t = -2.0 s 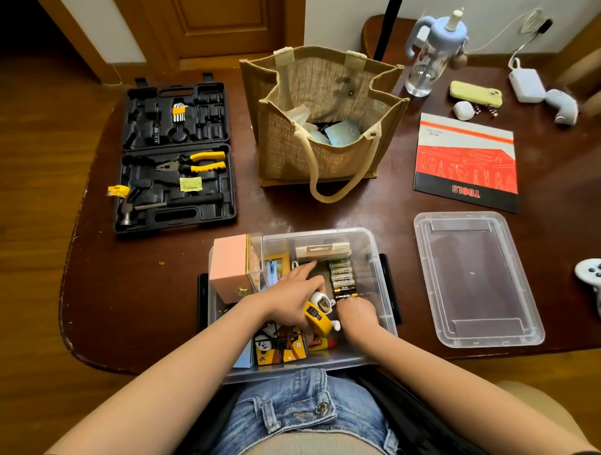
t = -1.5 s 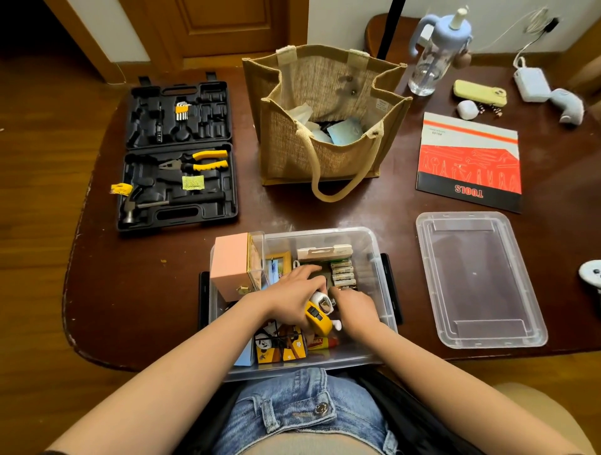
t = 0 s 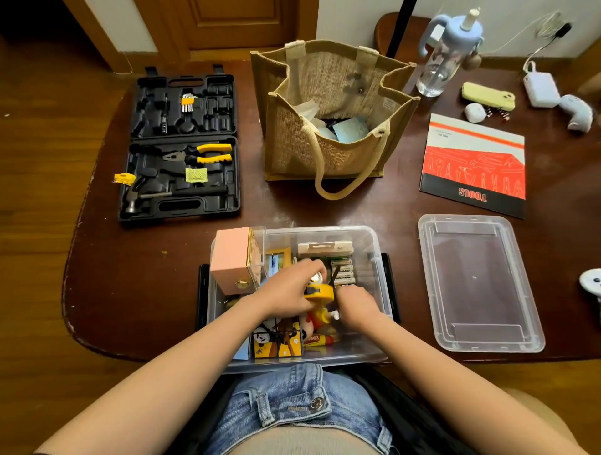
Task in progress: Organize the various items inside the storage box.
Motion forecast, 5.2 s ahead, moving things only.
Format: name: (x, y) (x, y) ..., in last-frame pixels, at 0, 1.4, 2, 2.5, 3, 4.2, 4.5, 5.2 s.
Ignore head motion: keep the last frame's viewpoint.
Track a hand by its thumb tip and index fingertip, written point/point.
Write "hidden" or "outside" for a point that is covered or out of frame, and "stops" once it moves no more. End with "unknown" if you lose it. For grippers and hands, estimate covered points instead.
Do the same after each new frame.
yellow tape measure: (319, 294) (302, 253) stops
coiled black cable: hidden (317, 291) (317, 291) (325, 298) hidden (326, 300) stops
left hand: (324, 301)/(322, 281) (295, 253)/(301, 229) (298, 252)/(295, 239) (299, 255)/(296, 246) stops
right hand: (342, 306)/(340, 301) (336, 316)/(346, 316) (347, 301)/(341, 301) (320, 285)/(326, 290) (305, 284)/(303, 277) (359, 296)/(356, 294) (356, 311)/(350, 308) (351, 311)/(347, 311)

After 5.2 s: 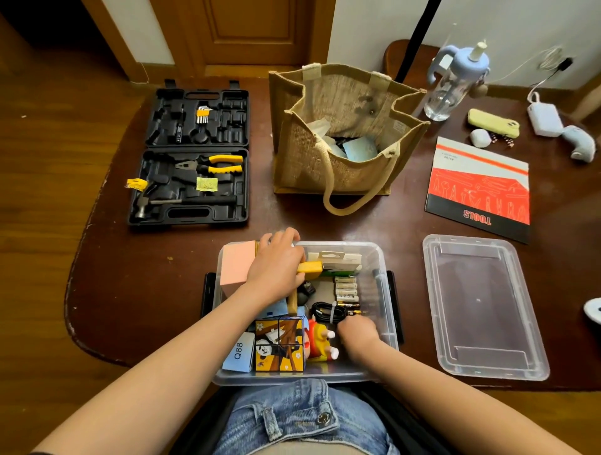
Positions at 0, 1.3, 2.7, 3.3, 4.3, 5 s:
coiled black cable: (328, 313) (320, 326) stops
left hand: (306, 269)/(303, 258) (305, 269)/(303, 259) (307, 269)/(304, 260) (304, 268)/(302, 260) (300, 272)/(300, 261) (296, 277)/(293, 268)
right hand: (353, 328)/(349, 328) (345, 303)/(345, 303) (351, 333)/(349, 333) (307, 291)/(318, 290) (307, 313)/(303, 318) (298, 319)/(293, 315)

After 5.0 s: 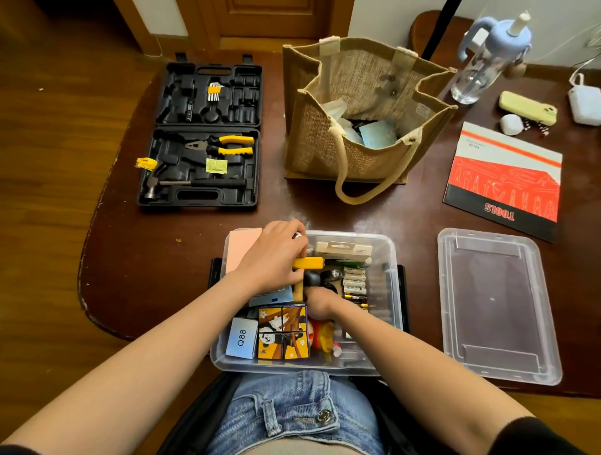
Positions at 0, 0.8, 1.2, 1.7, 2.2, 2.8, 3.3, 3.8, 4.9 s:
cartoon boy doll in red shirt: (319, 335) (319, 335) (319, 335) (319, 335) (315, 327) (324, 290) (318, 306) stops
panda picture puzzle cube: (283, 332) (283, 332) (283, 332) (283, 332) (283, 332) (283, 332) (283, 332) (282, 346) (284, 356)
left hand: (303, 268)/(300, 258) (302, 265)/(299, 257) (296, 265)/(294, 257) (296, 265)/(294, 256) (294, 267)/(292, 258) (296, 265)/(291, 256) (314, 309)/(324, 291) (309, 285)/(322, 288) (296, 314)/(303, 295)
right hand: (304, 308)/(299, 303) (285, 296)/(291, 299) (298, 302)/(298, 300) (308, 309)/(309, 301) (317, 340)/(312, 307) (323, 292)/(341, 269) (309, 311)/(327, 270) (291, 355)/(313, 351) (273, 349)/(268, 342)

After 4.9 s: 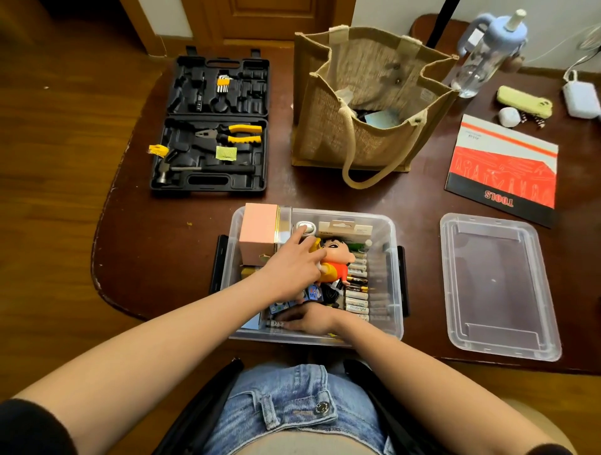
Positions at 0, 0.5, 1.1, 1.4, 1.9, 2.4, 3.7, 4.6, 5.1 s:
white AA battery: (277, 324) (277, 324) (277, 324) (277, 324) (277, 324) (282, 325) (353, 264) hidden hidden
left hand: (307, 288)/(313, 271) (309, 289)/(314, 275) (307, 294)/(313, 277) (306, 294)/(314, 277) (308, 299)/(316, 282) (309, 295)/(326, 278) (330, 278)/(314, 273) (332, 257)/(338, 249) (324, 263)/(338, 248)
right hand: (284, 325)/(278, 319) (291, 326)/(291, 323) (360, 303)/(358, 300) (362, 304)/(357, 305) (359, 307)/(353, 305) (287, 323)/(281, 316) (351, 269)/(353, 278) (364, 256)/(359, 258) (360, 274)/(356, 265)

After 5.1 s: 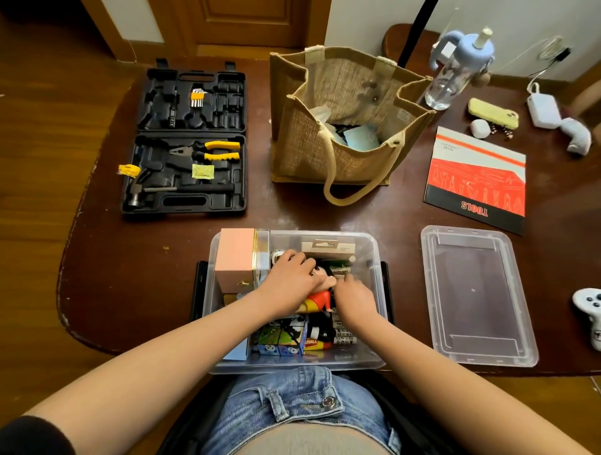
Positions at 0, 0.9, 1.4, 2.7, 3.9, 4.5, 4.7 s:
panda picture puzzle cube: (281, 336) (281, 336) (281, 336) (281, 336) (281, 336) (298, 349) (303, 353)
left hand: (308, 287)/(322, 270) (307, 290)/(321, 276) (307, 290)/(320, 277) (307, 288)/(320, 276) (315, 307)/(324, 279) (296, 346)/(297, 345) (306, 338)/(312, 335)
right hand: (346, 294)/(340, 284) (339, 300)/(329, 268) (337, 301)/(334, 276) (336, 309)/(337, 269) (345, 328)/(346, 337) (323, 333)/(320, 331) (312, 323)/(318, 327)

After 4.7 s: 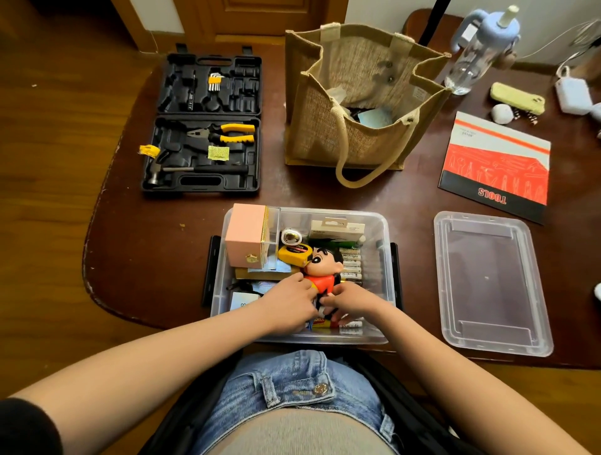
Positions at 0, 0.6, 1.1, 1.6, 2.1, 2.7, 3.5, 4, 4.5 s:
panda picture puzzle cube: (308, 314) (304, 309) (312, 294) (284, 231) (284, 240) stops
left hand: (313, 312)/(320, 311) (304, 316)/(311, 298) (302, 291)/(310, 265) (268, 211)/(268, 182) (260, 207)/(273, 196) stops
right hand: (320, 300)/(325, 303) (320, 302)/(316, 306) (334, 298)/(325, 300) (329, 305)/(327, 318) (291, 314)/(290, 312) (293, 321)/(294, 319) (363, 279)/(358, 275) (359, 265)/(363, 237) (354, 278)/(358, 256)

